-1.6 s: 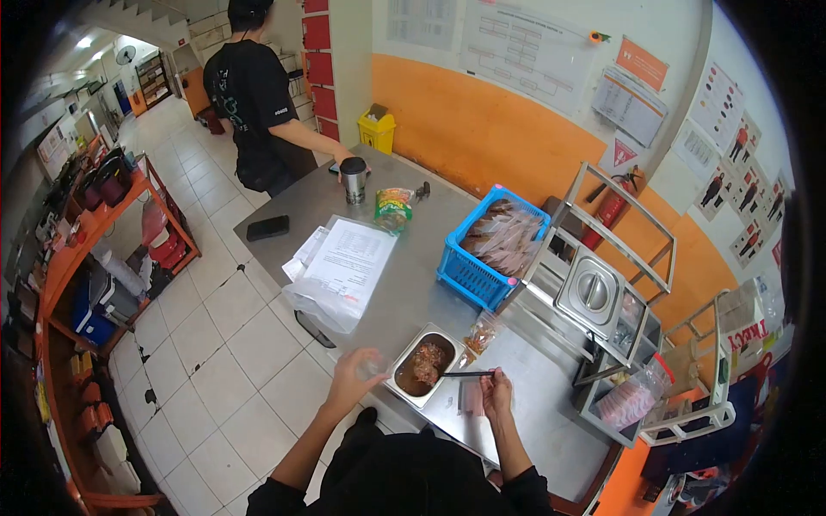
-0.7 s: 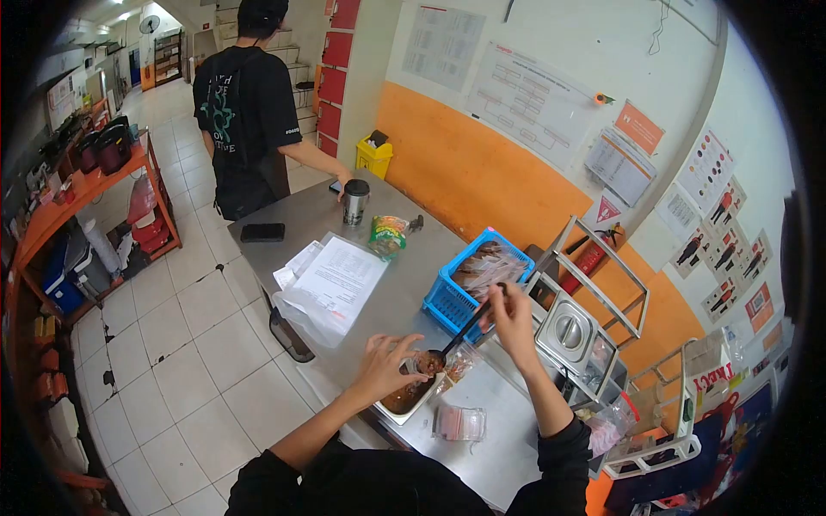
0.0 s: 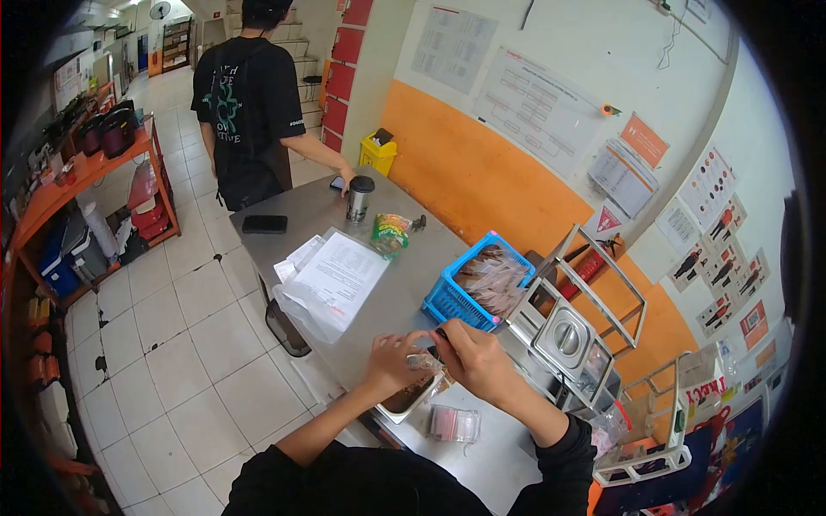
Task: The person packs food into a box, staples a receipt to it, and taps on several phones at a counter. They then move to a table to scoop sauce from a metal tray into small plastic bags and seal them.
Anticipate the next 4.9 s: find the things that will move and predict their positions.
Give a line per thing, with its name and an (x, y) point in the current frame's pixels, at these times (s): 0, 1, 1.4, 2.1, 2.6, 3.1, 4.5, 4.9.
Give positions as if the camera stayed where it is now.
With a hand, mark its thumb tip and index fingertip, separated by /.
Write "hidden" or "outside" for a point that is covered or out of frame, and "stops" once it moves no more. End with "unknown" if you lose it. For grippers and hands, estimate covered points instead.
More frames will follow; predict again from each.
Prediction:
black ladle: (436, 346) (426, 382) (426, 393) (426, 393) (426, 393) (426, 393) (436, 385) (439, 363)
small clear zip bag: (422, 362) (406, 355) (418, 352) (434, 348) (441, 356) (465, 355) (469, 361) (465, 367)
left hand: (431, 371)/(424, 334) (423, 364)/(410, 331) (436, 347)/(416, 320) (443, 335)/(451, 332) (453, 339)/(456, 333) (484, 339)/(485, 334) (381, 367)/(383, 364) (380, 370)/(380, 363)
right hand: (433, 339)/(447, 342) (457, 370)/(454, 367) (443, 352)/(442, 343) (467, 347)/(465, 342) (468, 347)/(468, 343) (488, 344)/(489, 340) (441, 392)/(443, 383) (473, 371)/(478, 362)

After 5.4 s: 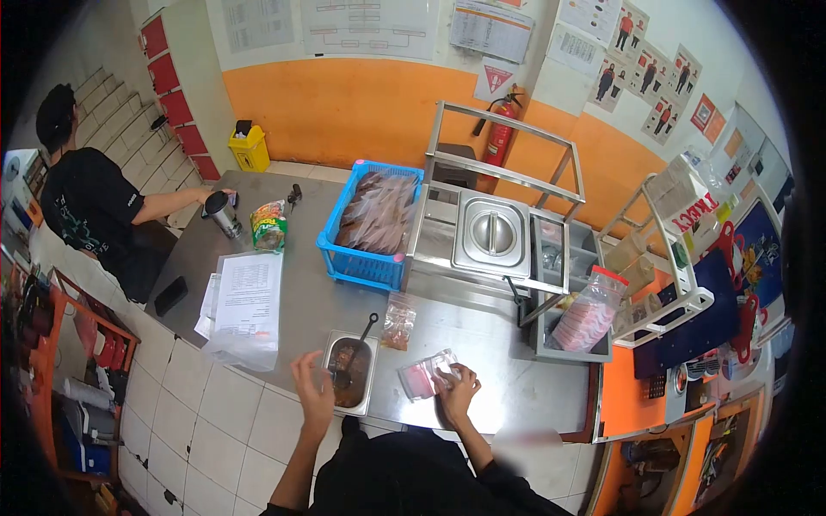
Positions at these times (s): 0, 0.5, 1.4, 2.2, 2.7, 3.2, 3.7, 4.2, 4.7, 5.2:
black ladle: (359, 346) (359, 346) (359, 346) (359, 346) (359, 346) (353, 357) (339, 390) (360, 381) (348, 391) (367, 379)
small clear zip bag: hidden (440, 368) (439, 366) (367, 390) (345, 394) (283, 418) (325, 433) (336, 438) stops
left hand: (325, 372)/(321, 356) (428, 372)/(433, 357) (438, 361)/(436, 352) (365, 387)/(366, 381) (339, 403)/(336, 394) (298, 421)/(284, 406) (333, 442)/(317, 414) (341, 449)/(327, 418) stops
right hand: (434, 381)/(440, 372) (446, 369)/(449, 360) (450, 367)/(451, 355) (367, 394)/(372, 391) (357, 391)/(372, 394) (362, 336)/(368, 333) (349, 404)/(344, 399) (377, 364)/(373, 369) (367, 388)/(363, 388) (389, 360)/(385, 367)

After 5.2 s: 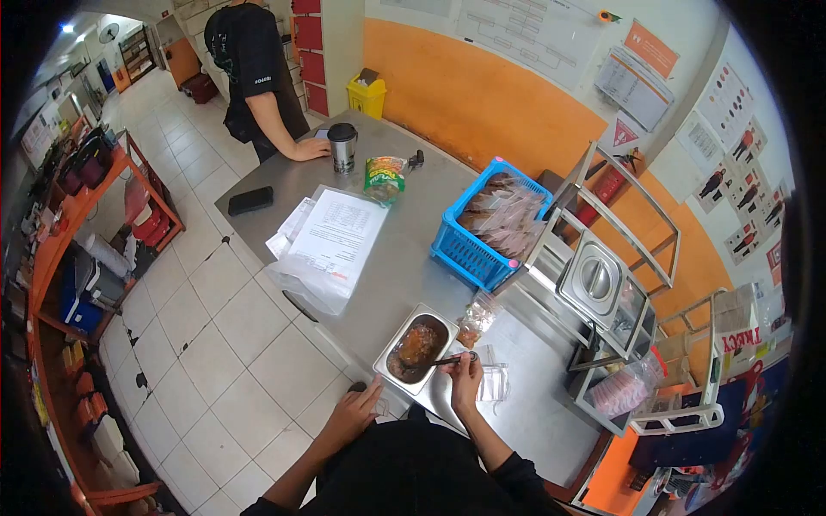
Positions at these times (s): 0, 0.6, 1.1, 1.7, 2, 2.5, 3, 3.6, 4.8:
black ladle: (436, 362) (444, 361) (442, 375) (446, 364) (446, 363) (437, 387) (443, 364) (452, 358) (437, 318)
small clear zip bag: (379, 405) (376, 399) (381, 401) (378, 398) (379, 398) (381, 402) (378, 400) (372, 364) (420, 337)
left hand: (376, 417)/(380, 388) (375, 413)/(381, 388) (377, 413)/(383, 387) (379, 411)/(382, 387) (381, 411)/(383, 387) (378, 415)/(385, 394) (376, 414)/(382, 392) (382, 370)/(376, 343) (432, 340)/(417, 297)
right hand: (466, 353)/(457, 358) (480, 353)/(471, 356) (469, 369)/(460, 370) (482, 363)/(475, 365) (485, 362)/(477, 364) (473, 388)/(463, 386) (479, 365)/(472, 367) (489, 356)/(482, 358) (437, 307)/(449, 304)

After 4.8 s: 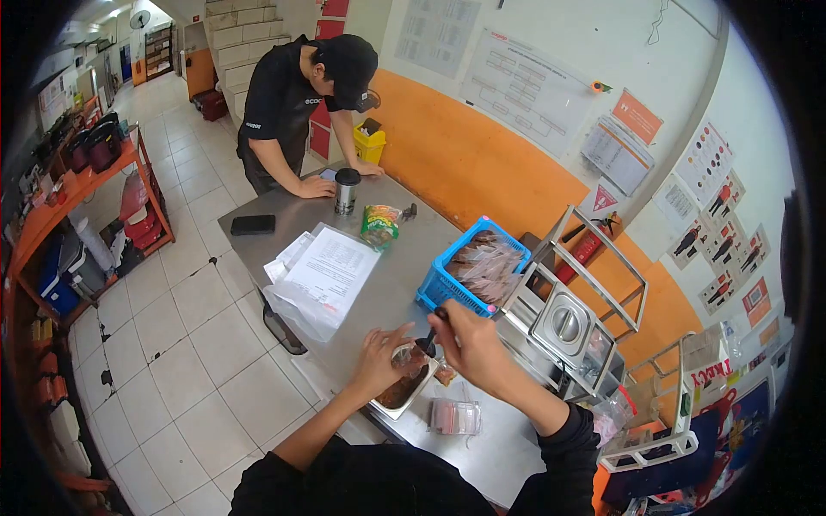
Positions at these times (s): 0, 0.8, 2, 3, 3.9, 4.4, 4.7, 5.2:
black ladle: (432, 333) (475, 341) (425, 406) stops
small clear zip bag: (408, 361) (402, 361) (436, 360) (467, 360) (459, 357) stops
small clear zip bag: hidden hidden hidden hidden (462, 390) (475, 392) (463, 381) (429, 395)
left hand: (418, 365)/(409, 325) (411, 369)/(401, 330) (430, 343)/(437, 341) (470, 346)/(469, 339) (436, 376)/(427, 337) (453, 383)/(459, 373) (440, 381)/(442, 374) (428, 391)/(426, 382)
right hand: (434, 323)/(444, 320) (522, 324)/(515, 329) (455, 352)/(455, 349) (477, 346)/(478, 346) (458, 395)/(467, 386) (497, 376)/(495, 378) (485, 377)/(489, 372) (432, 398)/(431, 394)

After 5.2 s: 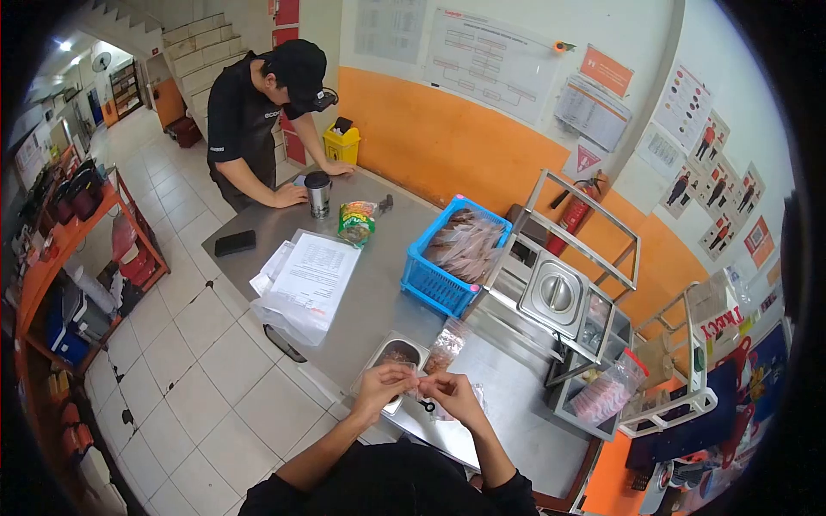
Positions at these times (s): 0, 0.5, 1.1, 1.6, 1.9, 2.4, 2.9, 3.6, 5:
black ladle: (421, 401) (421, 401) (421, 401) (421, 401) (421, 401) (402, 379) (397, 388) (408, 387) (422, 386)
small clear zip bag: (417, 386) (401, 381) (386, 372) (396, 376) (400, 381) (326, 388) (347, 407) stops
left hand: (415, 382)/(413, 373) (397, 379)/(397, 375) (385, 374)/(376, 364) (386, 377)/(384, 371) (400, 391)/(402, 381) (343, 393)/(338, 383) (357, 423)/(350, 394) stops
right hand: (420, 388)/(419, 384) (400, 381)/(405, 380) (387, 380)/(396, 381) (405, 374)/(415, 376) (407, 378)/(419, 377) (412, 387)/(414, 383) (399, 390)/(399, 391) (430, 381)/(418, 388) (461, 378)/(447, 384)

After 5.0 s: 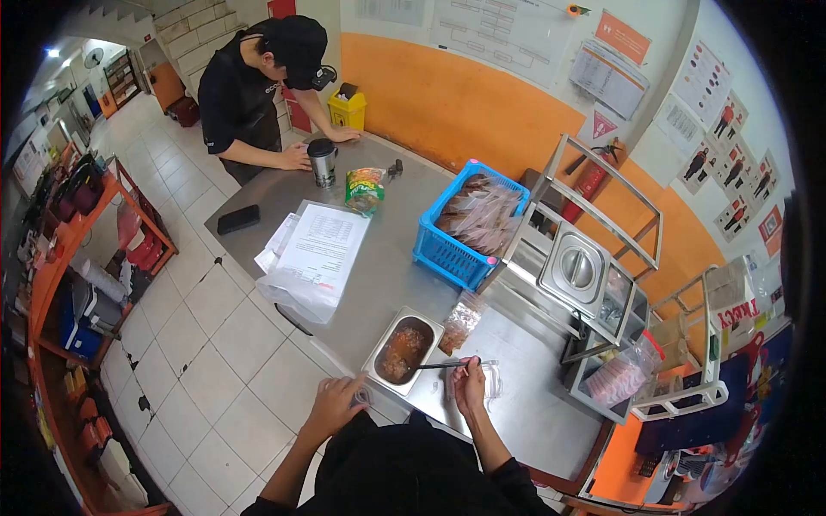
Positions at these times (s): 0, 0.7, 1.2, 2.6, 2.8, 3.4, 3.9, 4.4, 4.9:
black ladle: (436, 366) (432, 362) (434, 365) (431, 369) (428, 373) (433, 365) (437, 365) (464, 319) (448, 302)
small clear zip bag: (360, 396) (359, 397) (360, 396) (355, 386) (359, 392) (348, 382) (353, 367) (384, 343) (399, 341)
left hand: (366, 407)/(365, 374) (364, 407)/(363, 373) (367, 405)/(363, 371) (365, 400)/(359, 367) (369, 404)/(360, 370) (360, 395)/(350, 361) (363, 375)/(355, 354) (388, 352)/(383, 321) (407, 354)/(402, 314)
right hand: (476, 357)/(461, 363) (471, 351)/(458, 357) (469, 354)/(456, 360) (472, 364)/(460, 368) (467, 368)/(454, 371) (469, 363)/(457, 366) (472, 359)/(461, 361) (505, 283)/(495, 293) (470, 246)/(466, 265)

